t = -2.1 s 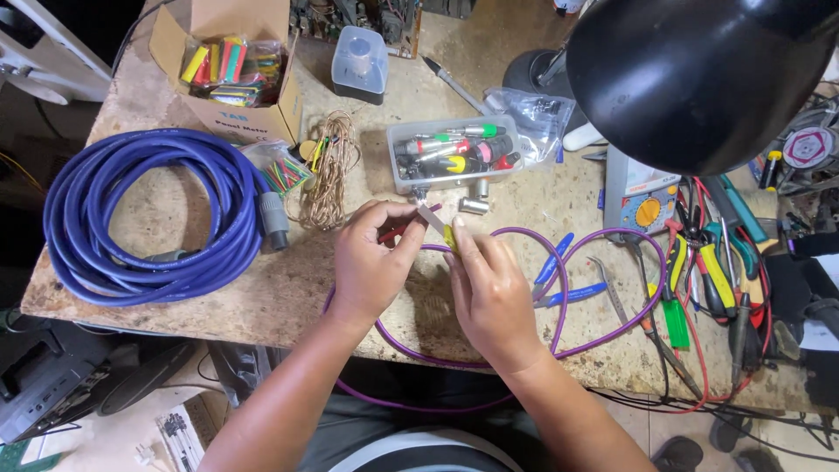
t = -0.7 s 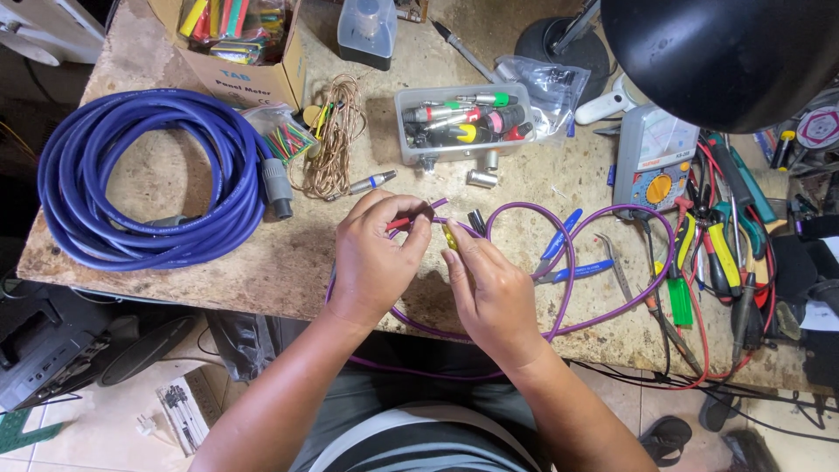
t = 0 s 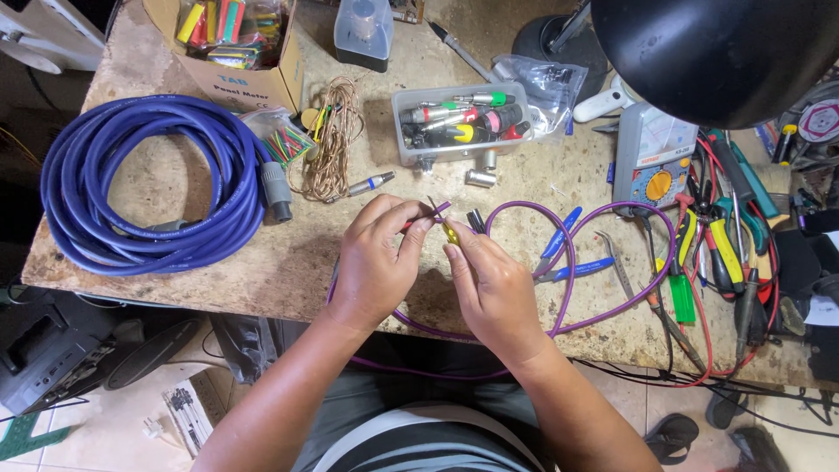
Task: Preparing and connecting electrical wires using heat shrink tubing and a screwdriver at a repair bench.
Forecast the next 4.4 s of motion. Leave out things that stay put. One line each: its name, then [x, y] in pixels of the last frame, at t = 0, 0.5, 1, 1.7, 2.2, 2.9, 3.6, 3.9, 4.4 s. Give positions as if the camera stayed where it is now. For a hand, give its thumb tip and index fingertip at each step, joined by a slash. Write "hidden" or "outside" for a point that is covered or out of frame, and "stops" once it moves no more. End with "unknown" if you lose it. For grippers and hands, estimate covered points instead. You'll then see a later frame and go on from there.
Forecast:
left hand: [428, 217]/[430, 213] [412, 210]/[415, 202] [418, 213]/[419, 207] [412, 210]/[418, 204] [423, 212]/[424, 210] [414, 209]/[413, 208] [416, 211]/[420, 213] [410, 207]/[413, 215] [423, 208]/[414, 230]

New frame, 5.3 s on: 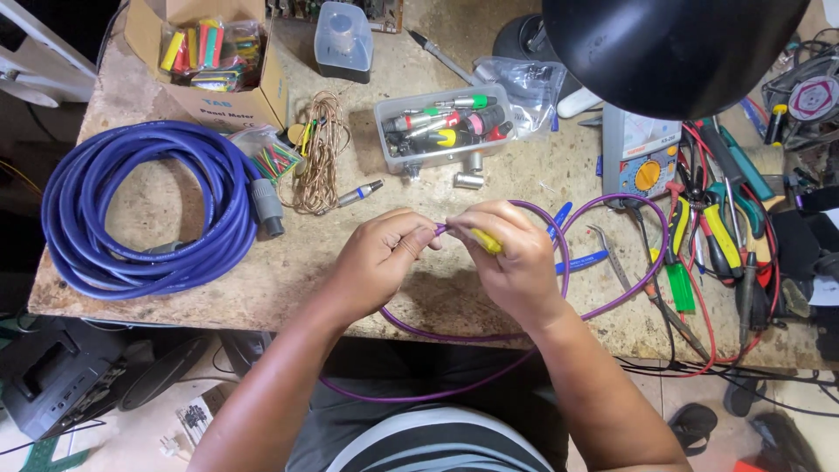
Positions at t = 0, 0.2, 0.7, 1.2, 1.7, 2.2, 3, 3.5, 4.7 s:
yellow utility knife: [485, 241] [495, 232] [490, 269] [493, 264] [510, 241] [487, 233] [485, 232] [451, 241] [442, 237]
left hand: [431, 223]/[440, 243] [435, 230]/[447, 246] [440, 246]/[451, 255] [438, 248]/[451, 250] [439, 253]/[438, 241] [451, 256]/[445, 221] [434, 240]/[439, 237] [424, 222]/[421, 216] [422, 225]/[429, 228]
right hand: [456, 226]/[452, 222] [451, 234]/[448, 245] [460, 249]/[452, 243] [452, 251]/[441, 236] [456, 240]/[456, 232] [449, 231]/[440, 223] [449, 225]/[442, 233] [445, 250]/[444, 228] [441, 252]/[439, 222]

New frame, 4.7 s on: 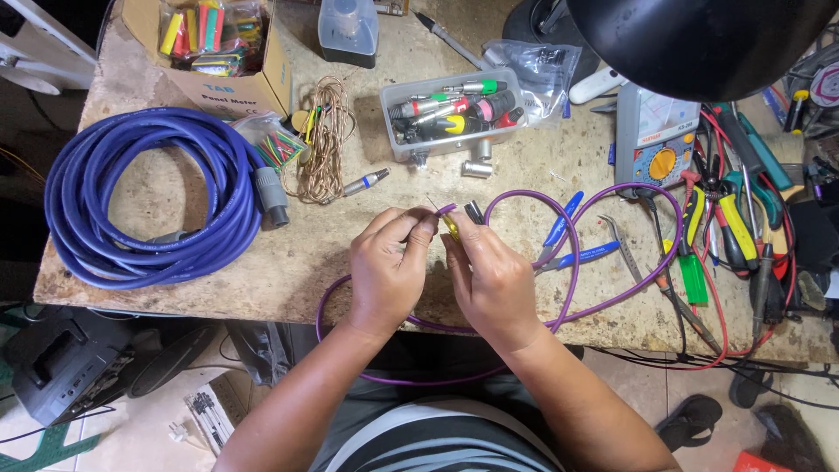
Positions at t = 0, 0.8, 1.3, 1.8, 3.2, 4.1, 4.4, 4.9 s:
purple cable: [459, 330] [467, 331] [464, 330] [459, 331] [463, 336] [490, 331] [486, 322] [484, 316]
yellow utility knife: [451, 227] [501, 244] [467, 238] [454, 231] [667, 213] [600, 180] [583, 172] [583, 172]
left hand: [431, 214]/[437, 218] [446, 227]/[452, 227] [425, 216]/[430, 214] [432, 221]/[434, 216] [378, 236]/[384, 230] [499, 160]/[492, 140] [483, 157]/[478, 139] [479, 159]/[472, 142]
right hand: [449, 243]/[448, 212] [471, 228]/[462, 218] [462, 244]/[463, 226] [457, 244]/[454, 221] [631, 181]/[630, 177] [551, 148]/[550, 116] [513, 158]/[525, 120] [499, 162]/[508, 123]

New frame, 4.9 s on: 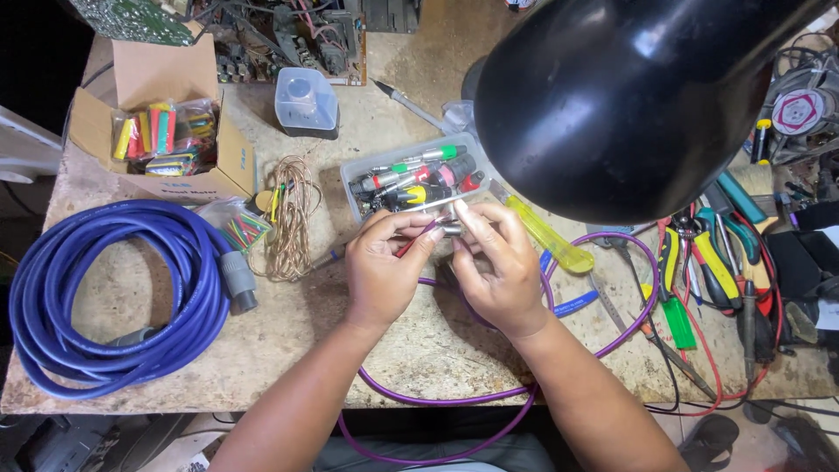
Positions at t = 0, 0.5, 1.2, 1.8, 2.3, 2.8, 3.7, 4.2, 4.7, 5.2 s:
left hand: [438, 231]/[429, 216] [434, 228]/[423, 215] [435, 228]/[424, 215] [441, 235]/[437, 226] [447, 237]/[442, 225] [451, 238]/[444, 225] [451, 244]/[455, 241] [457, 246]/[455, 236] [448, 239]/[450, 234] [452, 246]/[458, 246]
right hand: [456, 237]/[457, 203] [453, 238]/[445, 207] [457, 239]/[462, 202] [449, 234]/[447, 228] [456, 228]/[448, 227] [455, 231]/[452, 237] [466, 243]/[464, 242] [464, 241]/[459, 246] [473, 238]/[471, 224] [471, 242]/[471, 243]

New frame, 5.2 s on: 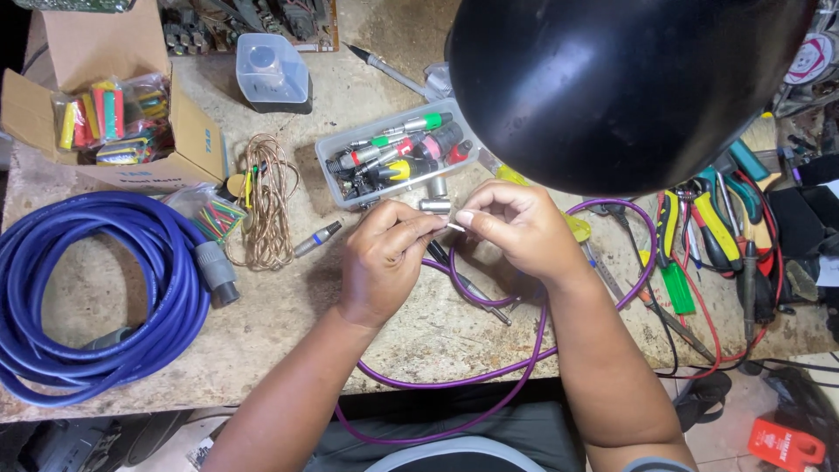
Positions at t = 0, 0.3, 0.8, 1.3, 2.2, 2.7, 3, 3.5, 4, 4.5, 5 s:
left hand: [441, 223]/[446, 222] [445, 223]/[450, 222] [436, 221]/[443, 220] [434, 223]/[444, 226] [432, 226]/[446, 228] [440, 233]/[452, 237] [441, 234]/[454, 240] [437, 224]/[437, 209] stops
right hand: [461, 217]/[461, 219] [463, 214]/[459, 219] [464, 212]/[463, 210] [456, 224]/[456, 223] [464, 226]/[454, 201] [463, 237]/[450, 210] [463, 238]/[450, 211] [479, 199]/[470, 177] [450, 232]/[443, 204] [445, 220]/[441, 201] [449, 210]/[444, 208]

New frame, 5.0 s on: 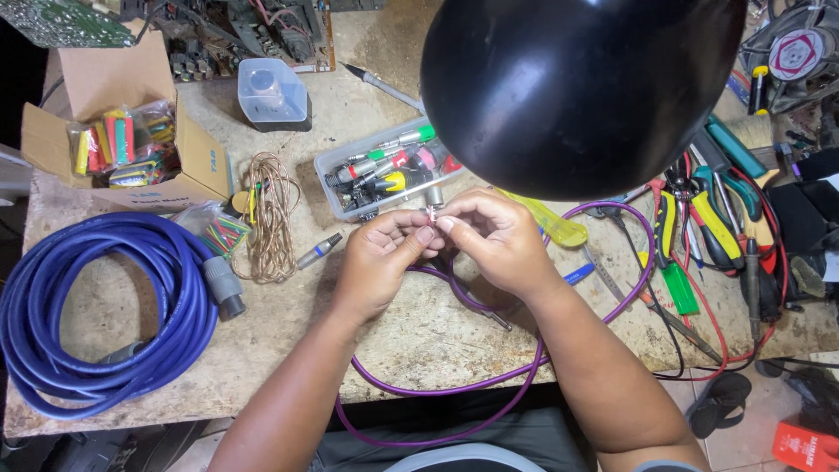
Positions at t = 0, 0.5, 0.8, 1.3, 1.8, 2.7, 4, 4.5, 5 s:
left hand: [430, 229]/[432, 220] [429, 228]/[426, 216] [426, 225]/[419, 210] [425, 223]/[416, 209] [433, 232]/[410, 196] [427, 226]/[436, 202] [431, 229]/[425, 203] [432, 231]/[429, 214] [440, 236]/[437, 223]
right hand: [445, 219]/[440, 217] [455, 206]/[451, 207] [437, 234]/[443, 198] [423, 237]/[434, 199] [435, 225]/[435, 224] [428, 227]/[433, 230] [434, 236]/[434, 241] [441, 237]/[445, 197] [444, 236]/[446, 233]

